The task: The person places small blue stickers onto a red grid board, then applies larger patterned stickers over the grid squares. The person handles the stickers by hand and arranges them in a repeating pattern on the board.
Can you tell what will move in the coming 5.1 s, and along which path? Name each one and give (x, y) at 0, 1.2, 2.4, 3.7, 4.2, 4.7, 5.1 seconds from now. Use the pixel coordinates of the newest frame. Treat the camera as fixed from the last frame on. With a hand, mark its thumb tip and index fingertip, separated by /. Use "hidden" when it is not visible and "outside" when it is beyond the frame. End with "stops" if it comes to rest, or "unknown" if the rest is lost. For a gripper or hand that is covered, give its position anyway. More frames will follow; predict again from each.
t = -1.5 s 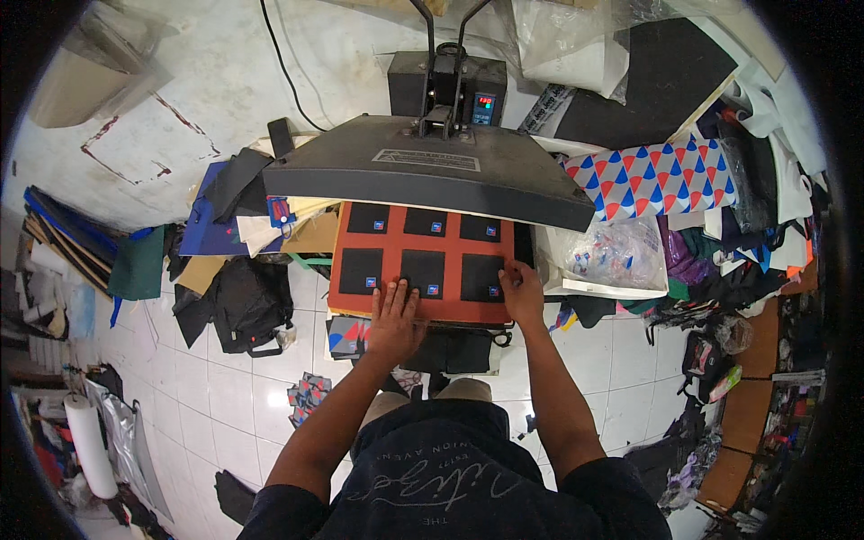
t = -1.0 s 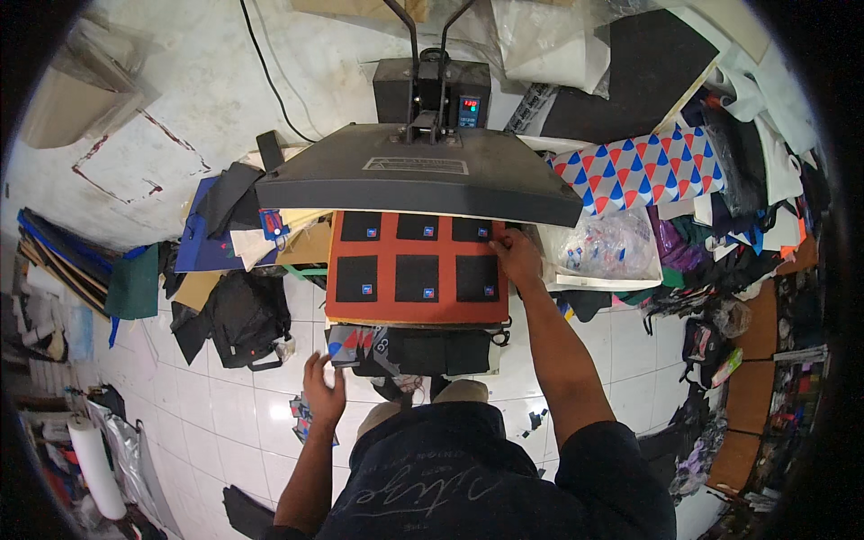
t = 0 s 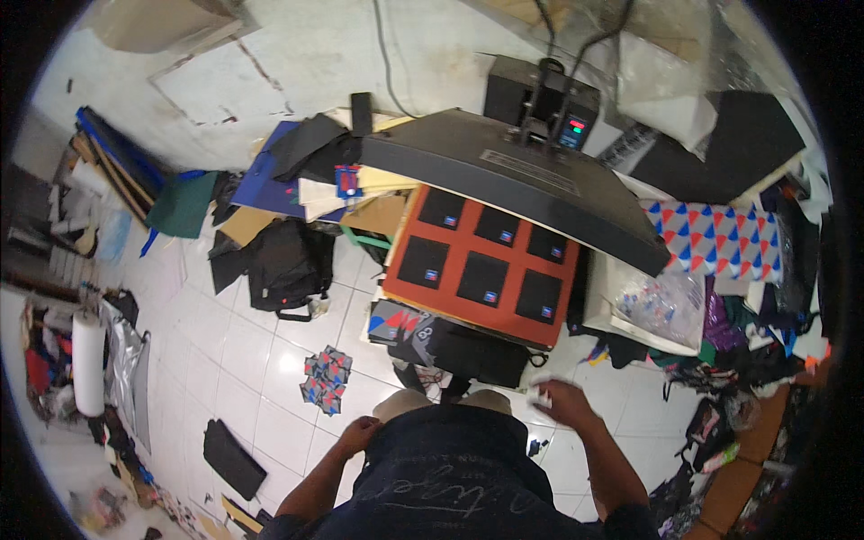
stack of red, blue and grey patterned stickers: hidden hidden (669, 314) (649, 311) stops
left hand: (381, 426)/(378, 423) (348, 403)/(348, 403) (419, 423)/(420, 421) (436, 413)/(433, 412) (451, 406)/(447, 405) (443, 429)/(440, 428) (448, 422)/(443, 420)
right hand: (534, 408)/(536, 389) (494, 403)/(494, 377) (681, 319)/(683, 317) (659, 307)/(664, 297) (642, 318)/(655, 302) stops

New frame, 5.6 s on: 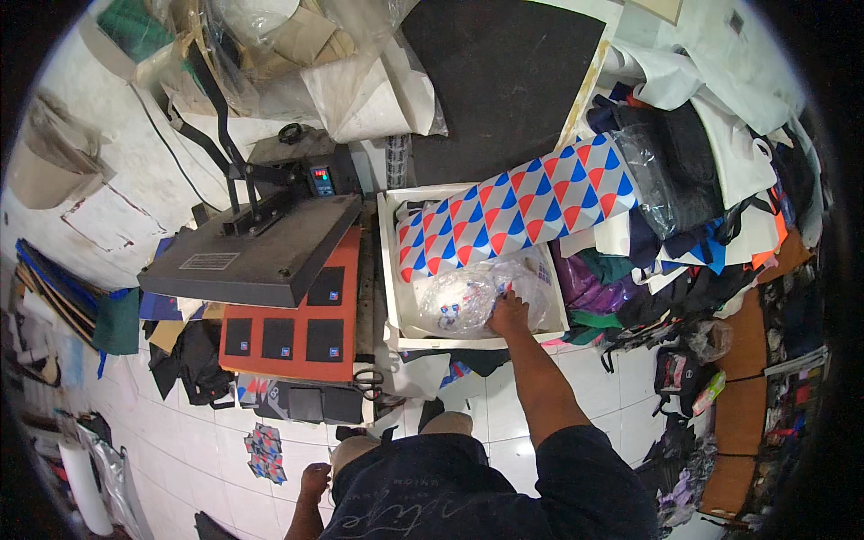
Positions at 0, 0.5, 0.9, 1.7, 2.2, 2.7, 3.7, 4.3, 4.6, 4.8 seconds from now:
stack of red, blue and grey patterned stickers: (502, 302) (504, 306) (503, 306) (534, 295) (434, 338) (325, 409) (238, 400) (243, 401) (247, 388) (253, 386)
red, blue and grey patterned sticker: hidden hidden hidden hidden hidden hidden (242, 383) (244, 332) (251, 331) (252, 332)
left hand: (328, 467)/(329, 468) (325, 461)/(326, 462) (327, 465)/(327, 465) (327, 457)/(327, 455) (364, 395)/(363, 374) (312, 409)/(319, 405) (227, 401)/(231, 394) (233, 403)/(232, 383) (239, 386)/(237, 354) (244, 384)/(244, 351)
right hand: (489, 321)/(503, 297) (493, 310)/(510, 288) (498, 307)/(513, 284) (546, 292)/(551, 284) (455, 340)/(453, 326) (329, 402)/(336, 386) (253, 394)/(260, 396) (251, 339)/(260, 338) (258, 336)/(271, 331) (268, 337)/(277, 329)

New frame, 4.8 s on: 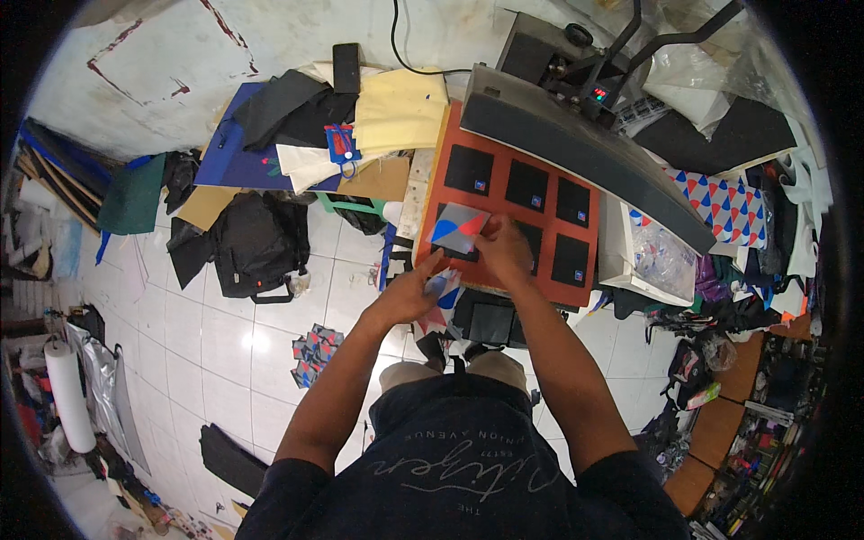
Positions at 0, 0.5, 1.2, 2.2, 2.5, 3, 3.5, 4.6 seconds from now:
stack of red, blue and grey patterned stickers: (439, 300) (443, 295) (443, 296) (442, 297) (443, 296) (437, 300) (437, 306) (485, 329)
left hand: (433, 297)/(437, 251) (437, 295)/(442, 248) (433, 296)/(442, 251) (433, 293)/(440, 248) (433, 293)/(442, 247) (429, 301)/(434, 261) (437, 306)/(436, 295) (489, 336)/(479, 322)
right hand: (478, 239)/(490, 232) (498, 242)/(491, 221) (500, 245)/(492, 224) (498, 244)/(490, 225) (496, 240)/(491, 223) (500, 239)/(497, 223) (469, 313)/(477, 302) (526, 327)/(520, 322)

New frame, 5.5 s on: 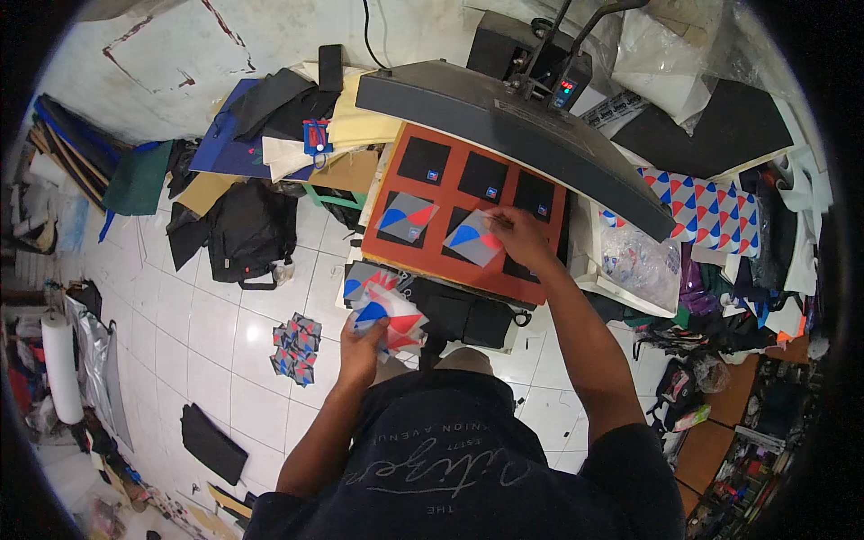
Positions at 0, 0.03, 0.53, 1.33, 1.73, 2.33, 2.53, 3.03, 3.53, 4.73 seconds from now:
right hand: (490, 222)/(490, 217) (485, 220)/(486, 215) (496, 234)/(503, 219) (475, 259)/(490, 242) (474, 258)/(489, 241) (474, 259)/(490, 241) (475, 259)/(491, 241) (480, 261)/(495, 241) (475, 265)/(489, 245) (474, 265)/(489, 245)

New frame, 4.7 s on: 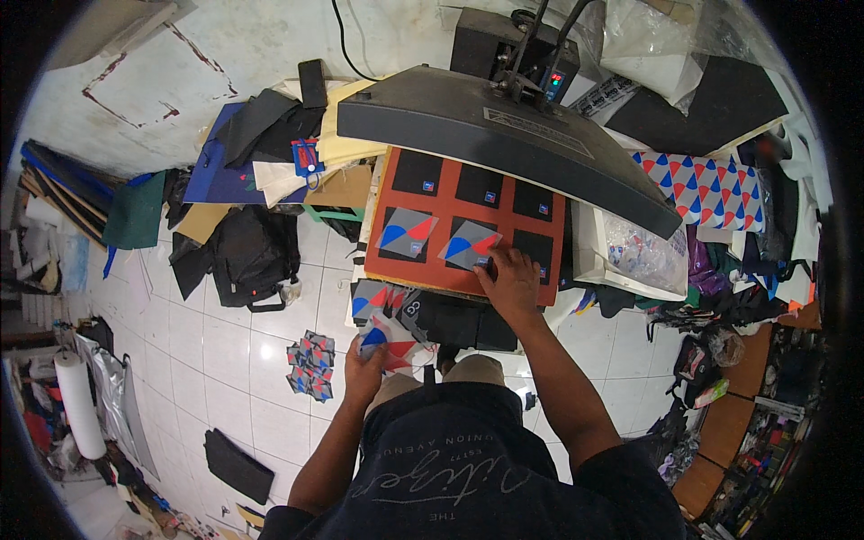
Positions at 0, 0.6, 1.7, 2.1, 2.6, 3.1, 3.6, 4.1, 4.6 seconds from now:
stack of red, blue and grey patterned stickers: (393, 343) (392, 344) (440, 335) (432, 344) (419, 352) stops
red, blue and grey patterned sticker: hidden hidden (457, 321) (523, 282) (523, 253) stops
left hand: (384, 345)/(380, 335) (384, 347)/(379, 338) (438, 336)/(434, 324) (431, 343)/(427, 334) (415, 350)/(410, 341) stops
right hand: (481, 272)/(495, 250) (484, 269)/(497, 248) (480, 330)/(482, 327) (547, 272)/(548, 271) (542, 242)/(547, 241) (536, 271)/(551, 250) stops

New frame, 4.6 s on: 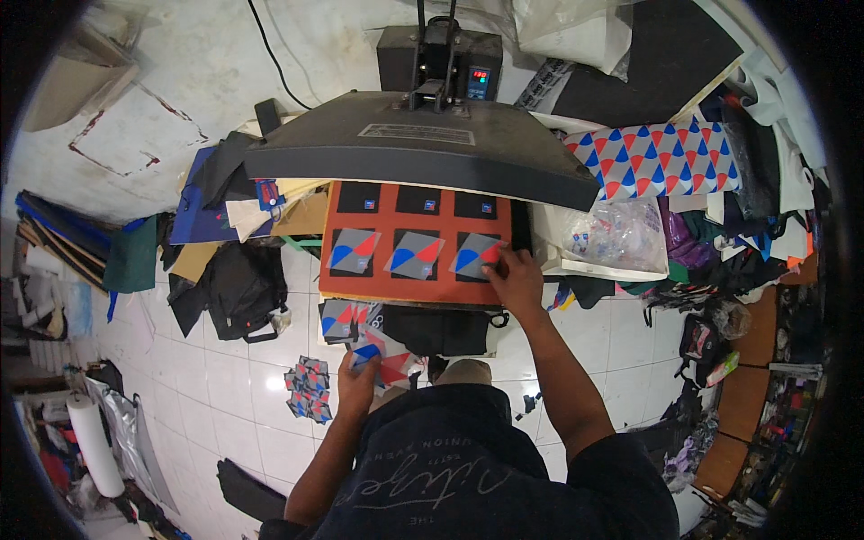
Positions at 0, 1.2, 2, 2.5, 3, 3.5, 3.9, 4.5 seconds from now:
stack of red, blue and grey patterned stickers: (382, 359) (381, 359) (388, 348) (382, 336) (361, 338) (317, 333) (290, 346) (292, 354)
red, blue and grey patterned sticker: hidden hidden hidden hidden (377, 326) (343, 309) (377, 184) (374, 199)
left hand: (377, 358)/(374, 350) (377, 360)/(373, 352) (386, 349)/(381, 340) (378, 337)/(377, 325) (351, 336)/(353, 327) (312, 333)/(314, 326) (285, 346)/(286, 341) (286, 356)/(287, 351)
right hand: (486, 271)/(502, 248) (501, 269)/(510, 254) (449, 317)/(461, 293) (414, 329)/(417, 329) (395, 331)/(402, 323) (375, 311)/(380, 308) (400, 168)/(410, 161) (390, 197)/(401, 178)

